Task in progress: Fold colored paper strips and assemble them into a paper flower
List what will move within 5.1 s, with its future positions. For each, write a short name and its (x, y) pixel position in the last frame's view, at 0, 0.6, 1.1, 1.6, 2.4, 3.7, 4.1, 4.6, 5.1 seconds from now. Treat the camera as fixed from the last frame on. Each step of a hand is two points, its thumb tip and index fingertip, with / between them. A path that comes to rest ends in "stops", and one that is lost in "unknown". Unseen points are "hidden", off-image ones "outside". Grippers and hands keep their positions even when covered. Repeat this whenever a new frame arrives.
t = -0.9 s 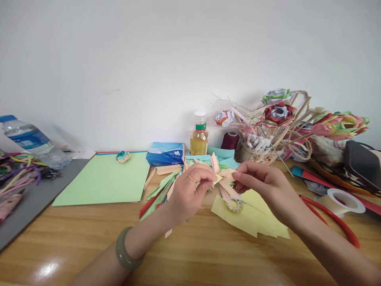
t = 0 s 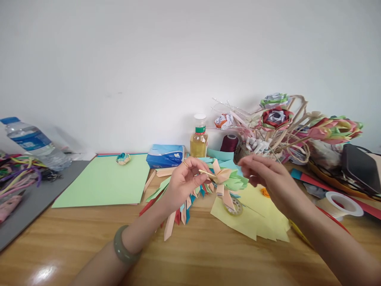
green and peach paper flower: (227, 180) (219, 189) (219, 183) (221, 182) (223, 184) (224, 201) (226, 211) (224, 208) (222, 206)
left hand: (207, 174)/(204, 174) (211, 178)/(213, 172) (219, 184)/(225, 180) (217, 186)/(226, 180) (219, 188)/(226, 182) (225, 195)/(216, 193) (229, 196)/(220, 191) (224, 192)/(217, 185) (217, 188)/(214, 190)
right hand: (242, 161)/(240, 172) (226, 178)/(224, 178) (225, 188)/(219, 182) (227, 185)/(225, 187) (230, 190)/(228, 192) (227, 194)/(227, 197) (222, 193)/(227, 193) (220, 190)/(227, 193) (223, 189)/(223, 193)

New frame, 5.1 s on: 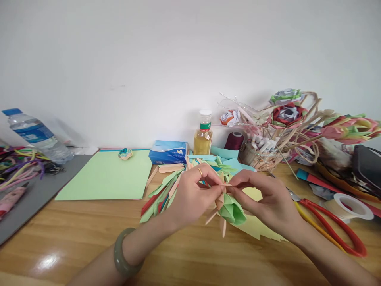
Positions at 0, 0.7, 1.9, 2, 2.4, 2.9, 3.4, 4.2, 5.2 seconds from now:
green and peach paper flower: (229, 205) (228, 200) (228, 172) (228, 172) (227, 172) (228, 172) (228, 173) (231, 196) (231, 180)
left hand: (223, 187)/(221, 188) (222, 178)/(224, 171) (218, 180)/(219, 182) (217, 178)/(218, 181) (215, 176)/(215, 180) (214, 175)/(213, 177) (214, 172)/(212, 175) (215, 184)/(215, 188) (222, 184)/(236, 179)
right hand: (230, 188)/(229, 192) (238, 187)/(234, 190) (234, 174)/(237, 183) (234, 175)/(238, 184) (235, 174)/(239, 184) (236, 174)/(241, 184) (240, 172)/(245, 183) (228, 182)/(222, 177) (235, 184)/(230, 184)

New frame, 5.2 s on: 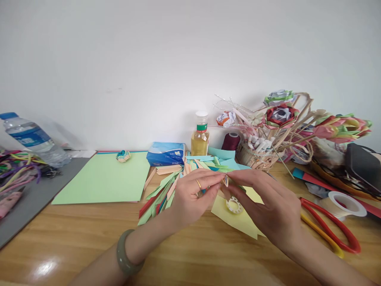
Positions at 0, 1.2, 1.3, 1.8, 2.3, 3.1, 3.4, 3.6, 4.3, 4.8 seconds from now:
left hand: (217, 184)/(231, 179) (216, 188)/(233, 179) (216, 189)/(233, 178) (220, 189)/(231, 180) (225, 190)/(226, 188) (229, 199)/(229, 195) (227, 198)/(229, 199) (226, 199)/(230, 198) (224, 191)/(234, 188) (223, 192)/(230, 190)
right hand: (230, 184)/(226, 184) (236, 180)/(234, 180) (236, 179)/(235, 180) (233, 179)/(235, 179) (233, 179)/(237, 182) (232, 190)/(234, 194) (234, 193)/(229, 193) (235, 193)/(230, 192) (231, 188)/(231, 186) (229, 188)/(231, 187)

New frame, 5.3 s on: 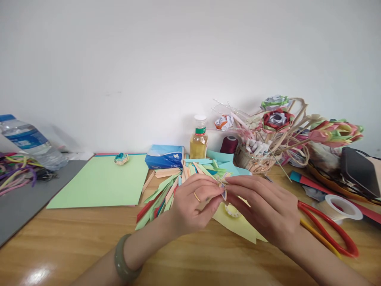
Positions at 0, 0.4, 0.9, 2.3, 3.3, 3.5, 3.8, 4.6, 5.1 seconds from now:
green and peach paper flower: (223, 186) (223, 185) (223, 186) (220, 213) (216, 204) (216, 204) (215, 205) (220, 201) (217, 179)
left hand: (221, 196)/(228, 194) (220, 197)/(231, 194) (221, 197)/(228, 197) (224, 198)/(217, 194) (222, 187)/(214, 186) (221, 188)/(214, 185) (219, 190)/(214, 189) (212, 190)/(212, 192) (213, 181)/(214, 183)
right hand: (228, 192)/(226, 190) (227, 192)/(226, 190) (228, 192)/(227, 191) (221, 194)/(227, 199) (218, 192)/(221, 193) (219, 190)/(221, 192) (218, 191)/(223, 196) (224, 189)/(220, 192) (229, 181)/(226, 181)

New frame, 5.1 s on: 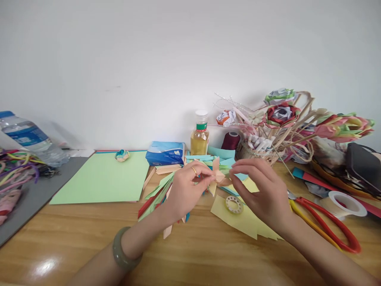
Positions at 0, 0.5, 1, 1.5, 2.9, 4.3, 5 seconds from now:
green and peach paper flower: (219, 176) (218, 174) (222, 177) (223, 177) (222, 186) (224, 179) (225, 184)
left hand: (214, 177)/(215, 179) (216, 180)/(221, 180) (215, 180)/(214, 182) (213, 178)/(211, 181) (212, 177)/(210, 178) (215, 181)/(227, 174) (213, 184)/(225, 179)
right hand: (230, 177)/(228, 178) (223, 178)/(227, 189) (228, 174)/(232, 185) (231, 172)/(236, 183) (225, 178)/(218, 178) (231, 179)/(226, 173) (228, 182)/(231, 184)

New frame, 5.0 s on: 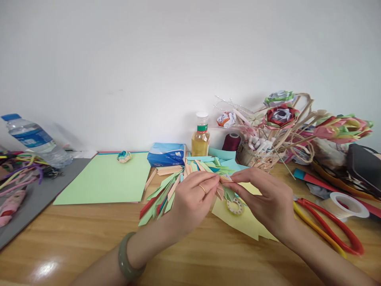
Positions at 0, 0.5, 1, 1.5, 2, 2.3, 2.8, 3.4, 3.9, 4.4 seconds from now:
green and peach paper flower: (226, 184) (226, 187) (224, 193) (222, 196) (222, 201) (223, 201) (222, 199) (221, 197) (223, 197) (226, 195)
left hand: (214, 185)/(226, 180) (213, 189)/(226, 184) (215, 189)/(220, 191) (224, 190)/(218, 189) (222, 188)/(219, 187) (221, 188)/(218, 184) (214, 186)/(218, 188) (219, 186)/(214, 188) (218, 186)/(215, 188) (218, 186)/(218, 183)
right hand: (229, 183)/(231, 184) (229, 185)/(232, 188) (226, 189)/(227, 190) (224, 187)/(223, 192) (222, 188)/(223, 192) (221, 188)/(223, 190) (227, 188)/(222, 190) (226, 188)/(223, 182) (227, 187)/(226, 185) (233, 183)/(227, 190)

